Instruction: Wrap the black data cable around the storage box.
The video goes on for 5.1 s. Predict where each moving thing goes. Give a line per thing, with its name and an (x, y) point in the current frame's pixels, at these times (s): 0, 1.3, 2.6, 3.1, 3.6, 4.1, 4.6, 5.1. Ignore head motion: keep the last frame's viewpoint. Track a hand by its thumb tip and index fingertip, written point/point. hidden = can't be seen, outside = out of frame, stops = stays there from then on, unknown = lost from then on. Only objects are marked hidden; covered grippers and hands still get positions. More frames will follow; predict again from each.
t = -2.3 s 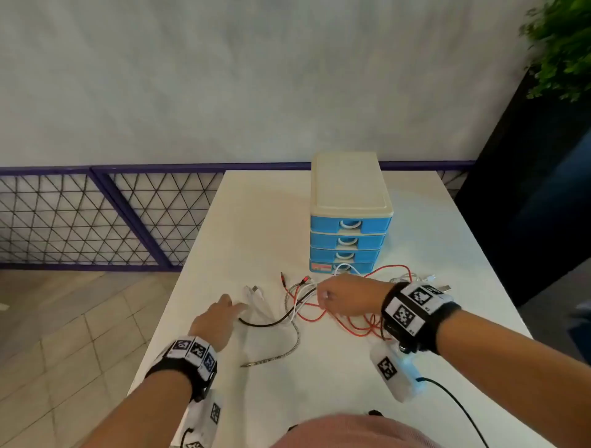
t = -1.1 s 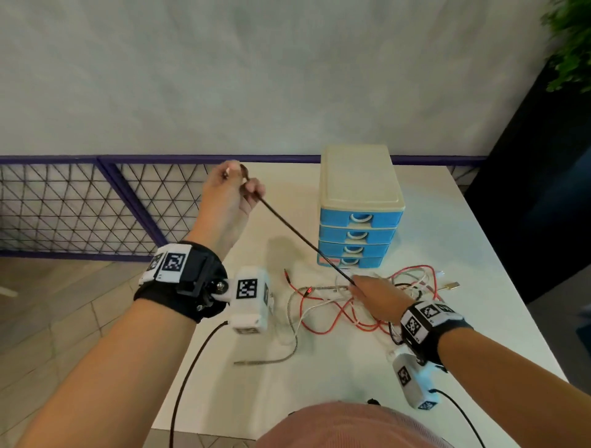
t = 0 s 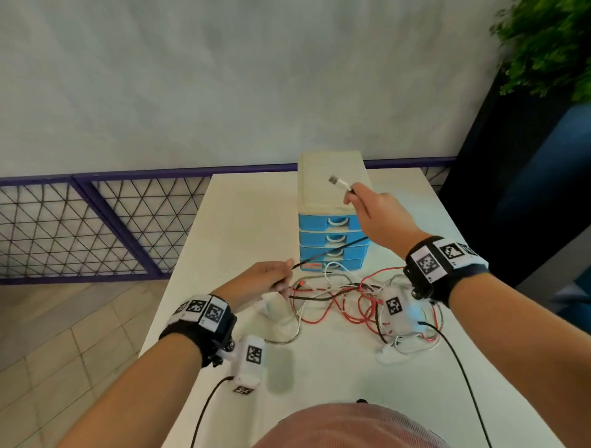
black data cable: (323, 254) (392, 158) (284, 315) (250, 275) (257, 268) (261, 272) (268, 271) (313, 259)
white data cable: (309, 300) (309, 300) (309, 300) (309, 300) (309, 300) (275, 314) (282, 262) (305, 275)
left hand: (297, 259)/(289, 282) (333, 241)/(337, 256) (241, 251)/(237, 262) (236, 263)/(239, 257) (237, 311)/(233, 311) (244, 305)/(239, 311) (294, 227)/(289, 226) (318, 227)/(311, 223)
right hand: (353, 194)/(349, 200) (329, 210)/(337, 229) (312, 254)/(317, 284) (329, 228)/(316, 234) (315, 223)/(304, 244) (320, 219)/(307, 238) (308, 219)/(292, 224) (326, 196)/(318, 202)

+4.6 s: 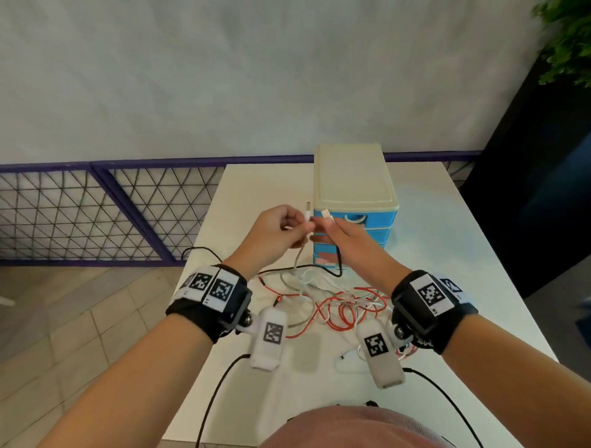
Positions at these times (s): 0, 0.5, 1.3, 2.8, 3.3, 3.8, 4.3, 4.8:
black data cable: (282, 269) (329, 259) (341, 244) (341, 263) (308, 256) (311, 275) (296, 270) (289, 270)
white data cable: (297, 263) (320, 276) (328, 279) (340, 270) (374, 208) (346, 148) (318, 235) (317, 226)
left hand: (310, 224)/(305, 223) (335, 225)/(328, 221) (336, 249)/(341, 262) (353, 225)/(356, 234) (337, 280)/(342, 293) (338, 211)/(342, 228) (213, 250)/(214, 238) (255, 310)/(251, 302)
right hand: (324, 217)/(307, 220) (345, 193)/(336, 199) (342, 219)/(359, 237) (357, 221)/(370, 233) (438, 124)/(425, 142) (375, 202)/(375, 217) (379, 171)/(377, 195) (370, 185)/(366, 207)

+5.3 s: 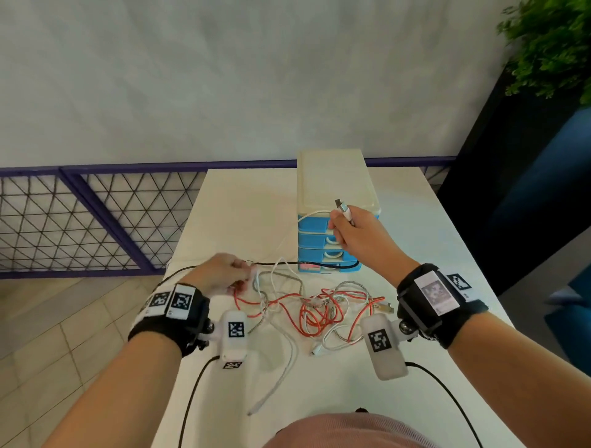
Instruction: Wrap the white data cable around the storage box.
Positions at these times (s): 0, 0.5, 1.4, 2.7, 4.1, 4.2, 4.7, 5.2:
black data cable: (272, 264) (254, 267) (230, 266) (325, 236) (316, 257) (309, 255) (304, 258) (293, 285)
white data cable: (294, 228) (303, 262) (206, 259) (191, 260) (204, 268) (204, 268) hidden hidden
white data cable: (292, 346) (280, 342) (291, 299) (327, 238) (317, 231) (322, 227) (294, 238) (305, 209)
left hand: (256, 271)/(251, 275) (266, 299)/(288, 310) (301, 263)/(299, 265) (319, 238)/(316, 258) (293, 264)/(295, 275) (289, 277)/(291, 289) (299, 222)/(304, 239) (298, 178)/(310, 201)
right hand: (335, 209)/(329, 228) (328, 241)/(323, 255) (304, 265)/(323, 271) (327, 187)/(320, 205) (336, 196)/(339, 203) (355, 164)/(352, 174) (327, 224)/(313, 196) (340, 262)/(352, 265)

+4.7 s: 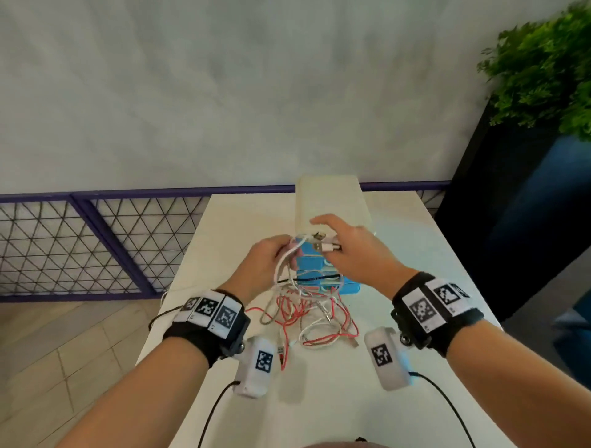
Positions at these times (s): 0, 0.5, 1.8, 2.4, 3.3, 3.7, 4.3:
black data cable: (300, 279) (291, 307) (285, 304) (328, 287) (301, 309) (284, 292) (288, 292)
white data cable: hidden hidden (216, 291) (195, 293) hidden hidden hidden
white data cable: (284, 259) (296, 231) (272, 249) (267, 249) (256, 252) (245, 257) (228, 265)
white data cable: (319, 331) (319, 331) (319, 331) (321, 341) (327, 305) (313, 266) (312, 287)
red data cable: (295, 314) (295, 314) (295, 314) (295, 314) (295, 314) (317, 320) (306, 332)
left hand: (295, 245)/(300, 261) (293, 203)/(305, 224) (306, 348)/(304, 343) (312, 310)/(314, 317) (316, 274)/(318, 274) (300, 204)/(305, 196) (322, 229)/(315, 227)
right hand: (322, 246)/(309, 219) (336, 283)/(348, 287) (353, 226)/(350, 241) (349, 202)/(345, 213) (330, 225)/(327, 237) (321, 217)/(315, 227) (323, 223)/(309, 239)

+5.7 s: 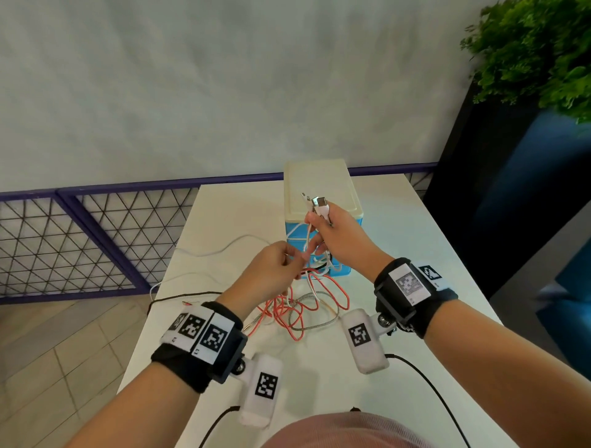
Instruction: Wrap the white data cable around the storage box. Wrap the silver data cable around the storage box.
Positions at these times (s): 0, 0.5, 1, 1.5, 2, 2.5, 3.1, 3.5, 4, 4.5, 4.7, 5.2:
black data cable: (203, 294) (277, 300) (277, 301) (273, 290) (297, 270) (316, 262) (302, 242) (293, 237) (302, 226) (295, 221) (292, 218) (288, 180)
white data cable: (189, 274) hidden hidden hidden (185, 275) (180, 275) (307, 234) (293, 234) (299, 226) (299, 202) (288, 203) (291, 172)
white data cable: (245, 236) (212, 252) (217, 251) (202, 253) (250, 235) (244, 235) (251, 242) (283, 239) (303, 230) (306, 232) (304, 238) (310, 235)
white data cable: (309, 282) (300, 281) (304, 278) (294, 279) (297, 261) (320, 264) (293, 247) hidden hidden hidden hidden hidden
red data cable: (291, 312) (286, 299) (284, 300) (283, 302) (284, 315) (284, 315) (284, 315) (256, 297) (268, 297) (275, 303) stops
left hand: (309, 253)/(302, 261) (293, 226)/(291, 229) (292, 230)/(295, 233) (282, 232)/(289, 239) (289, 285)/(289, 293) (336, 280)/(323, 236) (272, 271)/(274, 271) (283, 244)/(281, 251) (307, 240)/(306, 248) (263, 290)/(268, 293) (284, 287)/(282, 266) (296, 211)/(294, 230)
right hand: (310, 212)/(307, 220) (293, 248)/(297, 263) (300, 240)/(309, 261) (290, 255)/(307, 259) (333, 206)/(327, 223) (321, 196)/(315, 207) (373, 130)/(366, 142) (296, 238)/(298, 210) (322, 219)/(324, 220) (349, 163)/(352, 173) (332, 176)/(335, 189) (348, 192)/(348, 196)

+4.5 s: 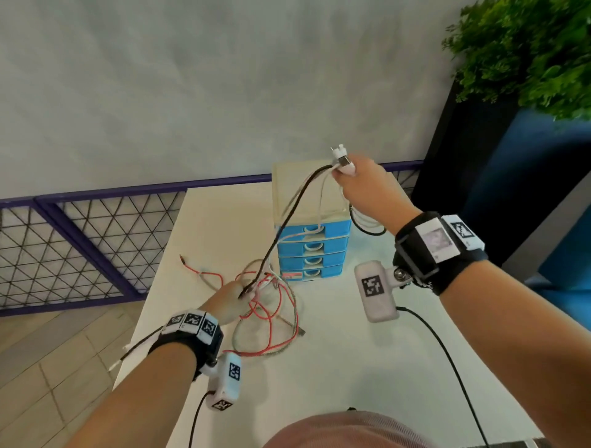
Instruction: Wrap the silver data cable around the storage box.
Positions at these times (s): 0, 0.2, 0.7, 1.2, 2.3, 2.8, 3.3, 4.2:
black data cable: (284, 224) (281, 221) (276, 184) (302, 203) (309, 194) (280, 162) (276, 150) (319, 158)
white data cable: (288, 205) (276, 207) (278, 175) (302, 186) (321, 168) (304, 125) (307, 109) (323, 158)
white data cable: (295, 235) (293, 242) (299, 238) (306, 210) (319, 206) (272, 138) (257, 117) (258, 144)
white data cable: hidden hidden hidden (325, 207) (342, 185) (323, 125) (316, 123) hidden
left hand: (254, 295)/(259, 297) (275, 291)/(272, 269) (285, 215)/(283, 234) (260, 292)/(257, 297) (256, 270)/(254, 276) (254, 231)/(257, 243) (253, 213)/(259, 223) (278, 186)/(285, 200)
right hand: (336, 165)/(339, 175) (320, 179)/(324, 191) (337, 194)/(336, 198) (370, 157)/(367, 161) unknown

